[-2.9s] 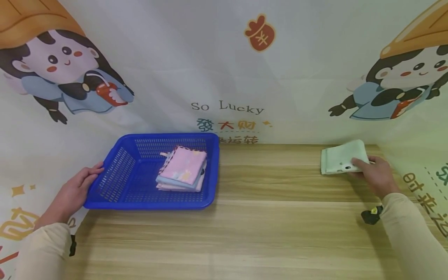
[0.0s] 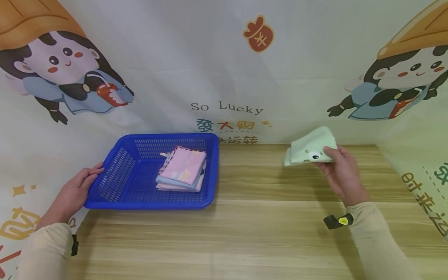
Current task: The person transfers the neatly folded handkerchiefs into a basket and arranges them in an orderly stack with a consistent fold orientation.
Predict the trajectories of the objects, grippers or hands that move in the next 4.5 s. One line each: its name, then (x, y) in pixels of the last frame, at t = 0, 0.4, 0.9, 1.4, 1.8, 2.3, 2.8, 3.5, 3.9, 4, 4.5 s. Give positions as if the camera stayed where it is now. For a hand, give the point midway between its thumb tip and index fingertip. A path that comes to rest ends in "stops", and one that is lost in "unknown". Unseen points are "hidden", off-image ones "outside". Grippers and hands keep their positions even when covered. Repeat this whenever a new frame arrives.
folded light green handkerchief: (312, 148) (304, 146) (292, 145) (282, 143) (271, 143) (257, 142) (241, 141) (220, 140) (209, 138) (206, 138) (196, 141)
right hand: (310, 145) (303, 143) (292, 140) (281, 139) (271, 140) (259, 138) (246, 136) (224, 134) (214, 137) (212, 138) (201, 141)

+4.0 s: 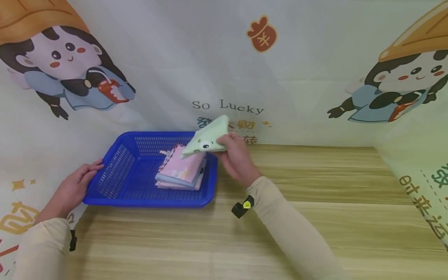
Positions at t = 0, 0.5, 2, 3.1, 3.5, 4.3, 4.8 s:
folded light green handkerchief: (207, 137) (197, 140) (179, 144) (175, 149) (174, 153) (176, 157) (177, 162)
right hand: (212, 136) (202, 139) (184, 143) (179, 149) (177, 151) (183, 160) (190, 159)

